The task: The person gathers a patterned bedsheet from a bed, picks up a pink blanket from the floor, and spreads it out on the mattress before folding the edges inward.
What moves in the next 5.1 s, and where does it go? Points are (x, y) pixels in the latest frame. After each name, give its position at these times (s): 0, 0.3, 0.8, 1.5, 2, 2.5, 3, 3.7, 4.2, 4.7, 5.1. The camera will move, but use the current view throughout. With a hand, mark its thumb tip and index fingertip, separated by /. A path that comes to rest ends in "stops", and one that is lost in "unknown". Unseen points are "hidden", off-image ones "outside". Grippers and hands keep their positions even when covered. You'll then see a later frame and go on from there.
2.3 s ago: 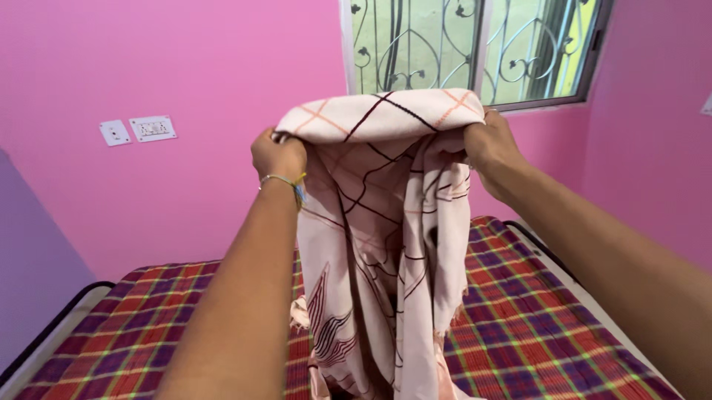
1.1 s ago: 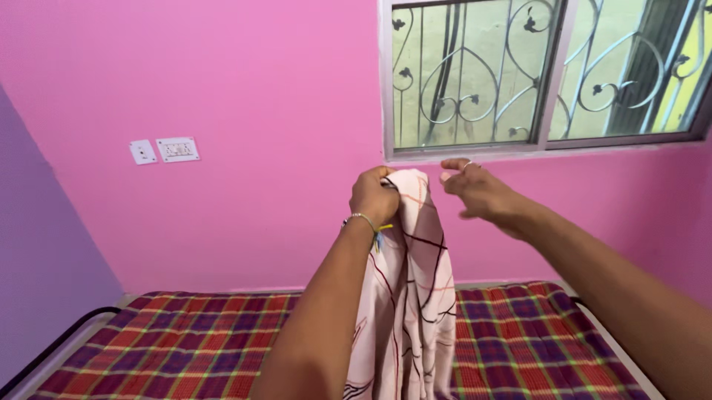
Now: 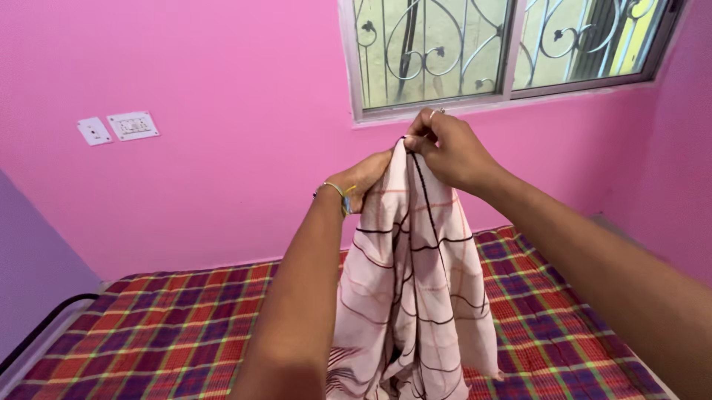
pink patterned fringed blanket: (409, 283) (405, 287) (420, 282) (413, 290) (440, 297) (413, 284) (439, 272) (421, 260) (436, 275) (429, 270) (453, 279)
left hand: (404, 149)/(417, 176) (411, 155)/(409, 172) (393, 153)/(388, 172) (395, 197)/(406, 189) (410, 195)/(421, 160) (354, 156)/(359, 148) (446, 185)/(399, 108) (412, 147)/(407, 147) (439, 164)/(447, 152) (428, 126)/(425, 120) (471, 170)/(456, 147)
right hand: (410, 141)/(414, 139) (435, 168)/(430, 181) (466, 183)/(466, 179) (472, 242)/(464, 265) (417, 154)/(414, 167) (494, 262)/(496, 241) (480, 134)/(471, 148) (477, 168)/(468, 182) (451, 163)/(449, 164) (462, 239)/(466, 246) (499, 158)/(492, 163)

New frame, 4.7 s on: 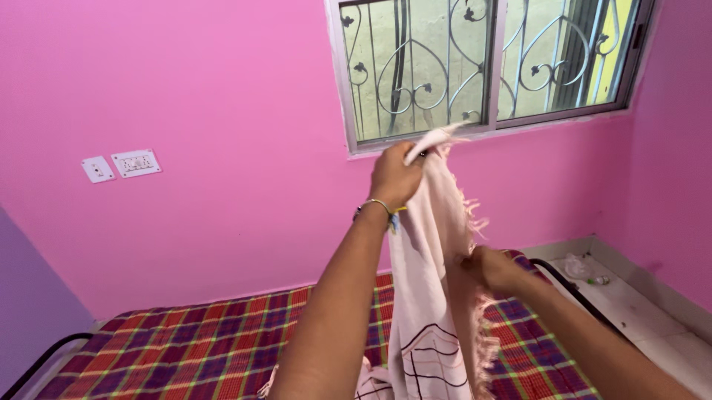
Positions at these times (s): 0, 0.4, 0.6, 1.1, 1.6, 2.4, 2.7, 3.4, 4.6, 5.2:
pink patterned fringed blanket: (432, 294) (456, 302) (459, 297) (425, 295) (432, 294) (428, 294) (442, 295) (442, 293) (454, 291) (489, 285)
left hand: (424, 156)/(421, 150) (467, 196)/(452, 175) (459, 190)/(459, 182) (445, 152)/(426, 179) (414, 174)/(405, 189) (428, 177)/(425, 194) (442, 186)/(418, 203) (431, 168)/(421, 169) (427, 142)/(427, 158) (511, 161)/(488, 166)
right hand: (462, 262)/(466, 268) (493, 184)/(486, 188) (481, 182)/(482, 189) (464, 254)/(462, 218) (488, 285)/(488, 293) (476, 294)/(482, 307) (499, 210)/(493, 232) (493, 286)/(496, 294) (535, 263)/(526, 269) (527, 153)/(509, 157)

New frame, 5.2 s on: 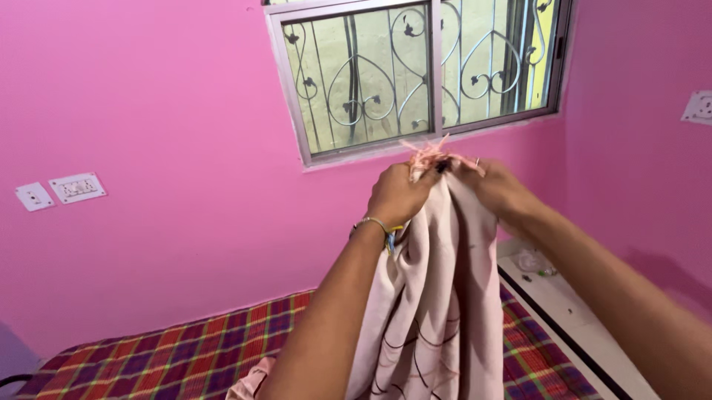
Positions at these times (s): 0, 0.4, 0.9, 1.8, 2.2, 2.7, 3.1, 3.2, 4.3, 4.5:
pink patterned fringed blanket: (432, 298) (425, 289) (453, 321) (533, 384) outside outside outside outside outside outside
left hand: (445, 176)/(427, 181) (379, 164)/(366, 176) (482, 193)/(475, 197) (486, 204)/(470, 193) (511, 235)/(508, 224) (539, 267)/(495, 236) (579, 328)/(580, 316) (578, 332)/(582, 320) (367, 396)/(371, 375) (353, 392)/(358, 372)
right hand: (458, 169)/(443, 173) (484, 251)/(482, 260) (457, 243)/(462, 225) (681, 385)/(691, 385) outside outside outside outside outside/(395, 397) outside/(388, 390)

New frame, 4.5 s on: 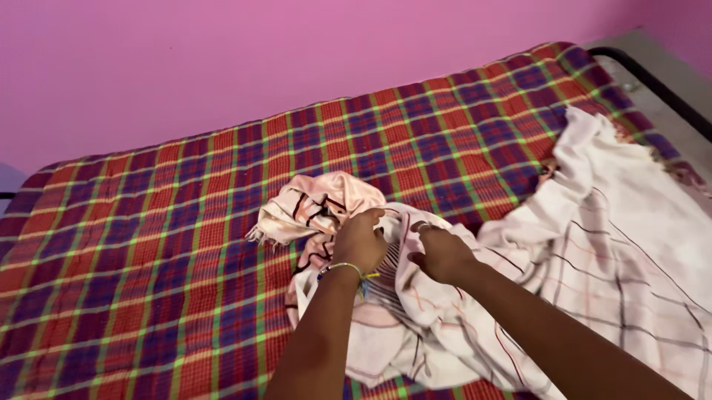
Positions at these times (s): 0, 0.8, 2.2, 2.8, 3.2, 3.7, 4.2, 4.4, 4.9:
pink patterned fringed blanket: (501, 283) (485, 259) (478, 235) (479, 232) (484, 231) (480, 232) (483, 223) (487, 216) (501, 212)
left hand: (376, 234)/(383, 212) (406, 217)/(387, 211) (376, 185)/(373, 184) (405, 238)/(395, 254) (326, 171)/(299, 178) (413, 253)/(355, 255) (340, 192)/(351, 197) (406, 195)/(366, 163) (449, 275)/(443, 237)
right hand: (411, 258)/(417, 231) (483, 155)/(489, 145) (489, 195)/(479, 195) (448, 281)/(446, 268) (504, 278)/(498, 273) (462, 326)/(456, 279) (510, 208)/(513, 201) (495, 198)/(518, 168) (492, 305)/(510, 249)

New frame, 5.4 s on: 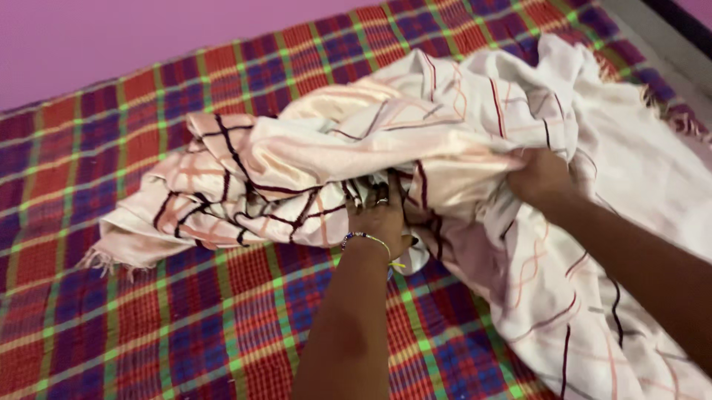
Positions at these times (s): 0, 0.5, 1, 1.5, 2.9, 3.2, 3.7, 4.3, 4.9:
pink patterned fringed blanket: (456, 183) (438, 168) (412, 205) (424, 207) (379, 159) (395, 163) (402, 142) (414, 147) (423, 149)
left hand: (409, 240)/(389, 175) (346, 227)/(347, 218) (356, 228)/(353, 212) (367, 233)/(325, 179) (468, 220)/(466, 193) (484, 194)/(501, 162) (474, 121)/(480, 47) (475, 228)/(461, 197) (479, 216)/(471, 206)
right hand: (512, 174)/(508, 159) (534, 143)/(522, 132) (508, 92)/(495, 88) (500, 155)/(498, 124) (534, 228)/(542, 165) (588, 276)/(605, 229) (643, 103)/(692, 77) (610, 247)/(606, 213) (641, 233)/(634, 234)

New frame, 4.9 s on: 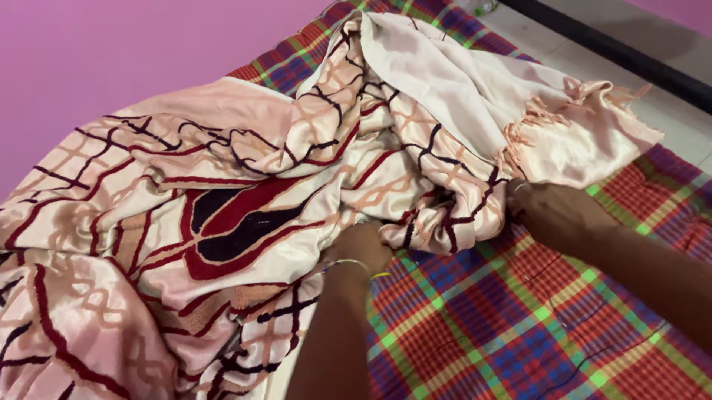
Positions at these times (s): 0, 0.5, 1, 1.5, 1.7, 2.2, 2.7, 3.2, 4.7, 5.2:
pink patterned fringed blanket: (300, 206) (324, 201) (327, 211) (332, 227) (341, 223) (335, 241) stops
left hand: (385, 246)/(378, 236) (528, 211)/(523, 219) (457, 258)/(444, 244) (450, 283)/(448, 259) (503, 242)/(491, 206) (386, 272)/(387, 220) (345, 279)/(349, 219) (281, 243)/(275, 146) outside outside
right hand: (532, 210)/(529, 211) (683, 126)/(674, 120) (575, 235)/(535, 197) (645, 264)/(604, 237) (703, 271)/(674, 240) (599, 264)/(593, 230) (501, 257)/(490, 193) (436, 195)/(419, 127) (236, 399)/(239, 336) outside

